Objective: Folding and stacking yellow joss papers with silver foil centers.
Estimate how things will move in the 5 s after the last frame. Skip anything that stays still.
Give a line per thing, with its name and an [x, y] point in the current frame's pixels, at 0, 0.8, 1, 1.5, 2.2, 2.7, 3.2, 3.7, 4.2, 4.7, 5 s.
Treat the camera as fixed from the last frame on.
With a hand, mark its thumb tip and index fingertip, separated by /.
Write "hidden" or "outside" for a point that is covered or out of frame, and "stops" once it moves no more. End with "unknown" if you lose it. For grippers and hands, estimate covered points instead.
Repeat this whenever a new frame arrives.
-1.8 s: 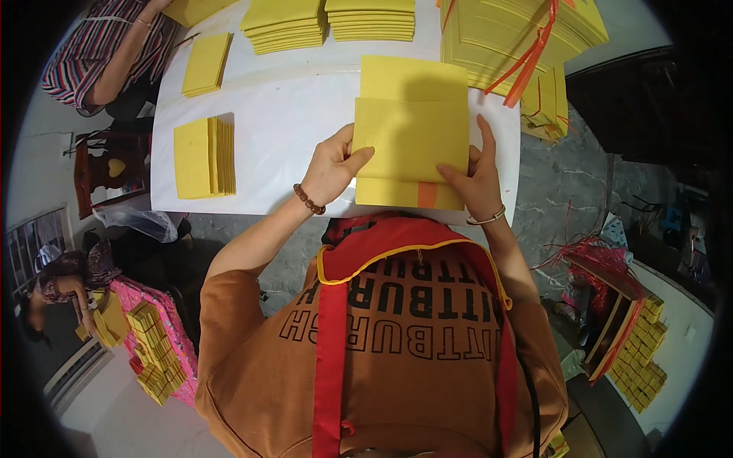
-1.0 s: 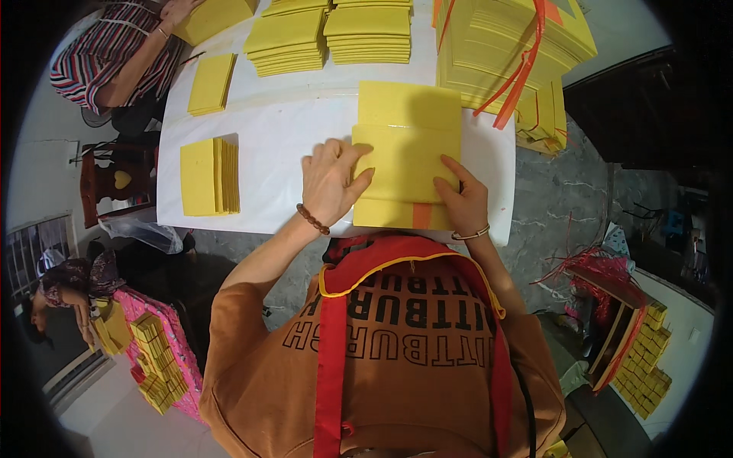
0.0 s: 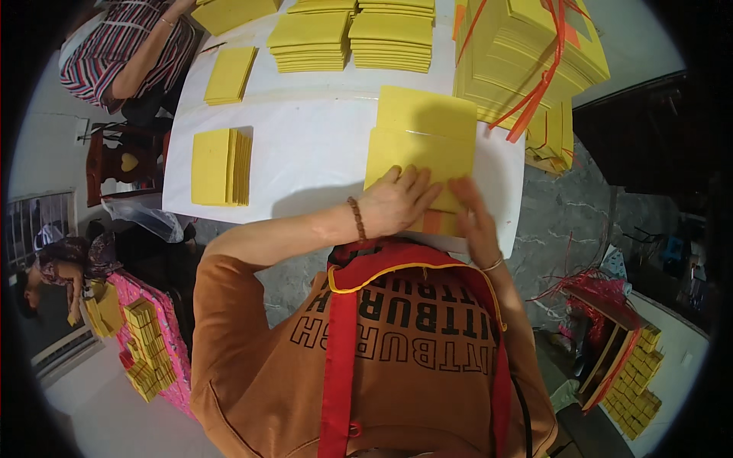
yellow joss paper bundle with silver foil: [419, 169] [323, 138] stops
yellow joss paper bundle with silver foil: hidden [424, 159] [424, 159] [424, 159] [425, 161] [428, 159] [420, 188] [422, 163] stops
left hand: [421, 210]/[435, 182] [334, 161]/[330, 138] [332, 159]/[327, 139] [401, 225]/[414, 208] [405, 198]/[404, 198] [397, 210]/[407, 187] [374, 213]/[390, 203] [385, 159]/[385, 157] [385, 153]/[378, 147] [395, 150]/[389, 113] [433, 184]/[438, 148]
right hand: [445, 220]/[456, 180] [445, 220]/[448, 193] [452, 217]/[449, 196] [461, 201]/[446, 199] [483, 194]/[451, 187] [456, 196]/[456, 176] [453, 224]/[449, 212] [460, 175]/[464, 160] [452, 177]/[459, 157] stops

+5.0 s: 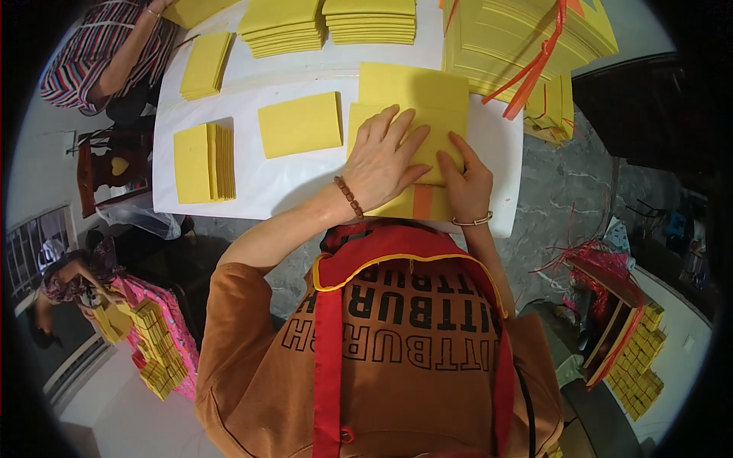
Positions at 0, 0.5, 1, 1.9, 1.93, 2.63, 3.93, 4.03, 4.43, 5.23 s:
yellow joss paper bundle with silver foil: [407, 144] [407, 146] [405, 146] [307, 123] [307, 123] [297, 122] stops
yellow joss paper bundle with silver foil: hidden hidden hidden [413, 138] [413, 138] [413, 138] [412, 138] [411, 138] [411, 137] [412, 173]
left hand: [422, 167]/[425, 128] [414, 171]/[422, 137] [398, 186]/[417, 155] [313, 152]/[310, 120] [317, 155]/[310, 121] [389, 215]/[407, 187] [394, 218]/[420, 199] [393, 221]/[419, 195] [400, 190]/[407, 179] [363, 205]/[381, 192]
right hand: [441, 155]/[451, 135] [417, 209]/[426, 172] [430, 208]/[430, 169] [453, 182]/[450, 167] [453, 183]/[450, 168] [443, 185]/[441, 176] [450, 186]/[445, 168] [451, 185]/[446, 168] [460, 185]/[456, 162] [444, 210]/[439, 195]

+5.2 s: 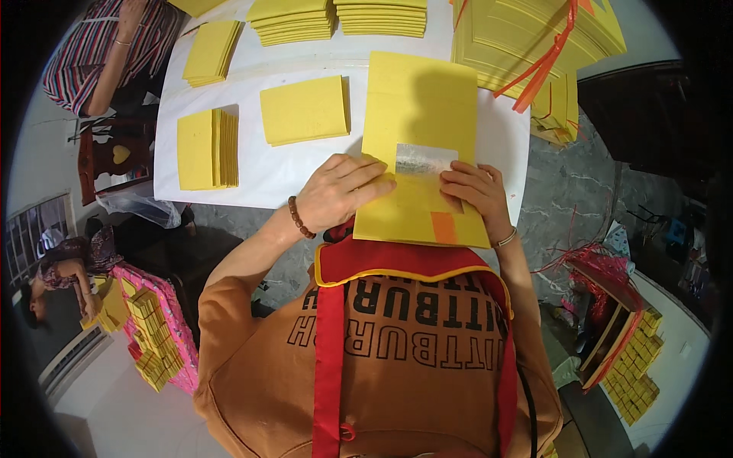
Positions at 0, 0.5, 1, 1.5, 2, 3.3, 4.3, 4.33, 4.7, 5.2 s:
yellow joss paper bundle with silver foil: [420, 163] [421, 137] [423, 136] [422, 137] [419, 140] [309, 112] [303, 109] stops
left hand: [369, 193]/[389, 181] [379, 150]/[370, 114] [380, 142]/[360, 96] [434, 159]/[446, 119] [432, 170]/[441, 127] [311, 141]/[321, 112] [400, 209]/[414, 176] [400, 208]/[415, 176] [403, 205]/[418, 177] [397, 197]/[418, 176]
right hand: [451, 202]/[447, 187] [452, 165]/[458, 134] [452, 158]/[464, 131] [452, 155]/[465, 130] [433, 208]/[439, 176] [475, 178]/[461, 158] [453, 174]/[447, 168] stops

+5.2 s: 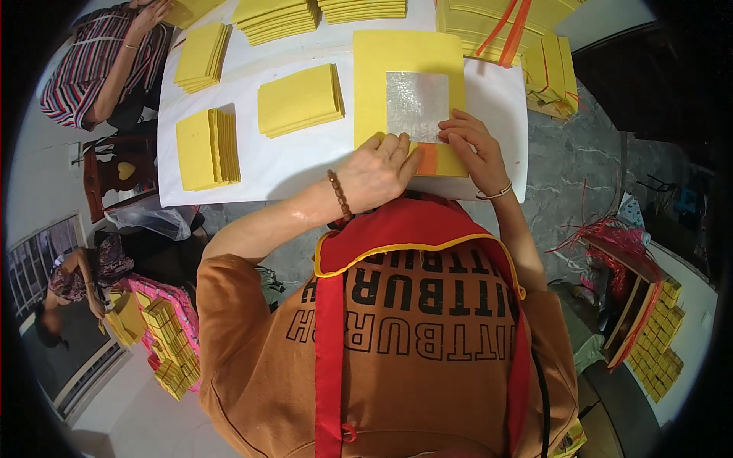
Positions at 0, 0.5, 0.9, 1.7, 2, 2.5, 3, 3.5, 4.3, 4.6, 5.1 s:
left hand: [397, 171]/[415, 146] [402, 124]/[396, 127] [397, 124]/[394, 129] [396, 125]/[403, 113] [361, 131]/[390, 109] [374, 143]/[378, 133] [377, 119]/[365, 88] [375, 115]/[350, 73] [426, 174]/[437, 124] [421, 162]/[431, 119] [408, 152]/[419, 122]
right hand: [450, 139]/[443, 134] [456, 137]/[452, 116] [451, 142]/[451, 116] [448, 138]/[447, 107] [455, 138]/[454, 121] [448, 153]/[447, 139] [443, 126]/[455, 92] [442, 123]/[454, 93] [442, 123]/[454, 92] [422, 180]/[423, 142] [422, 183]/[425, 148]

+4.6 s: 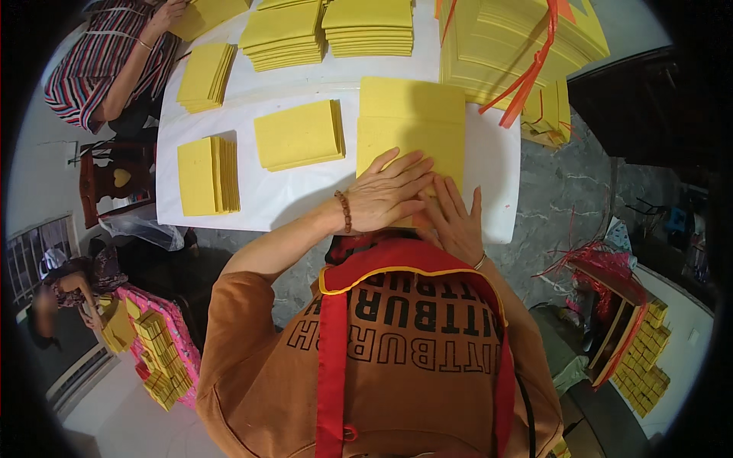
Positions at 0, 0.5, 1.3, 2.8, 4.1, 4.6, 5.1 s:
yellow joss paper bundle with silver foil: [410, 156] [413, 156] [279, 131] [303, 147] stops
left hand: [417, 210]/[429, 169] [405, 198]/[418, 171] [293, 143]/[297, 118] [349, 185]/[356, 142] [400, 199]/[396, 195] [399, 195]/[397, 195] [381, 190]/[395, 166]
right hand: [416, 225]/[420, 190] [416, 226]/[421, 194] [481, 191]/[482, 165] [447, 190]/[440, 176] [474, 188]/[444, 183] [470, 187]/[446, 173] [449, 188]/[451, 166]

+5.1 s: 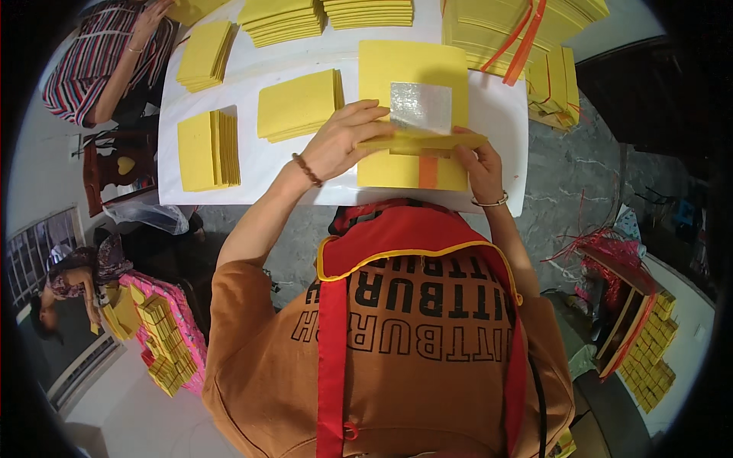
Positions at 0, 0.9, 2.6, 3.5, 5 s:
yellow joss paper bundle with silver foil: [413, 114] [413, 119] [409, 118] [309, 75] [295, 102]
left hand: [382, 153]/[395, 128] [382, 123]/[380, 118] [417, 142]/[422, 104] [299, 94]/[312, 64] [389, 184]/[404, 158]
right hand: [454, 153]/[455, 131] [448, 131]/[460, 100] [410, 189]/[422, 143] [475, 167]/[473, 142] [460, 154]/[453, 145]

